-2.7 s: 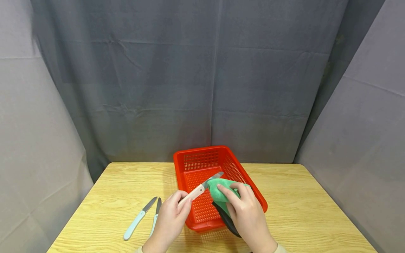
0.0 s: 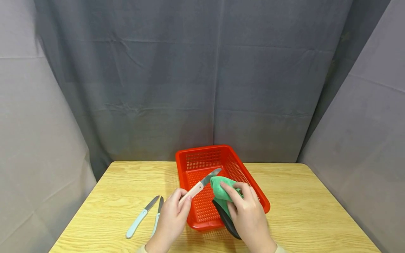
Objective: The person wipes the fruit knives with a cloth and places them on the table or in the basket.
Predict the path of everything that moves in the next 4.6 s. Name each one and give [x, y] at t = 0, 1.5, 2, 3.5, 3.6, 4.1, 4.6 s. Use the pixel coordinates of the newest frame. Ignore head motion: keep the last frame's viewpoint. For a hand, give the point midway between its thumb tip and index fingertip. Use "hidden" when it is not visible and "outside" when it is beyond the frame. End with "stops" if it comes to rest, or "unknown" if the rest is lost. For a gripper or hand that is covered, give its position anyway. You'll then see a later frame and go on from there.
green and black cloth: [224, 196] [220, 198] [224, 196] [233, 190] stops
right hand: [231, 190] [226, 192] [230, 189] [241, 181] stops

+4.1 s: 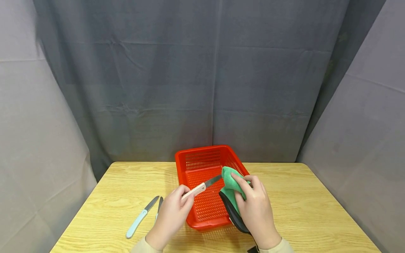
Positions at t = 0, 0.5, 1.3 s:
green and black cloth: [232, 190] [234, 190] [240, 187]
right hand: [240, 181] [241, 180] [249, 177]

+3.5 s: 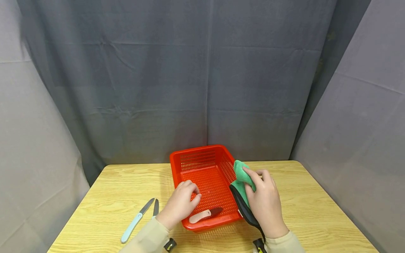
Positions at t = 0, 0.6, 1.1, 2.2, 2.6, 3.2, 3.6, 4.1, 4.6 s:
green and black cloth: [242, 185] [241, 185] [239, 185] [233, 188] stops
light blue-handled fruit knife: [156, 210] [156, 210] [156, 210] [156, 210] [156, 210] [156, 220] [156, 220] [157, 216] [158, 197]
left hand: [205, 193] [192, 186] [180, 188] [165, 202] [163, 211] [164, 222] [164, 223] [164, 222] [162, 204]
right hand: [250, 174] [249, 174] [247, 176] [241, 178] stops

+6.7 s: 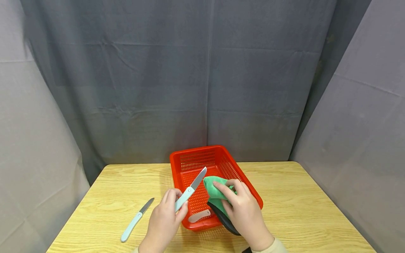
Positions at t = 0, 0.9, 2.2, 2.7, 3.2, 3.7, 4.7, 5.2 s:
right hand: [223, 190] [219, 194] [224, 190] [230, 185] [226, 187] [220, 193] stops

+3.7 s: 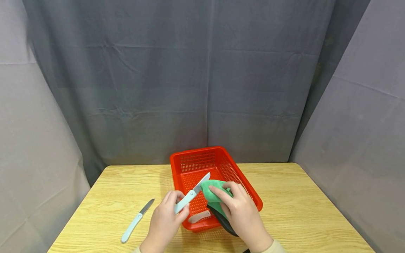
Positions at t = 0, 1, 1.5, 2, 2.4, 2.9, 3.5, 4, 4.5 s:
green and black cloth: [217, 199] [217, 201] [218, 199] [221, 197] [226, 193] [226, 192] [221, 196] [216, 200] [216, 202]
right hand: [220, 194] [219, 195] [221, 193] [225, 190] [231, 185] [232, 184] [226, 189] [219, 194] [218, 196]

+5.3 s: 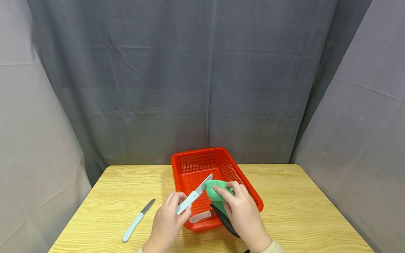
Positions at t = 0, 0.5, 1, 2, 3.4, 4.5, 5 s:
green and black cloth: [220, 200] [224, 197] [228, 193] stops
light blue-handled fruit knife: [194, 195] [195, 196] [194, 195] [191, 193] [187, 191] stops
right hand: [222, 193] [228, 188] [233, 184] stops

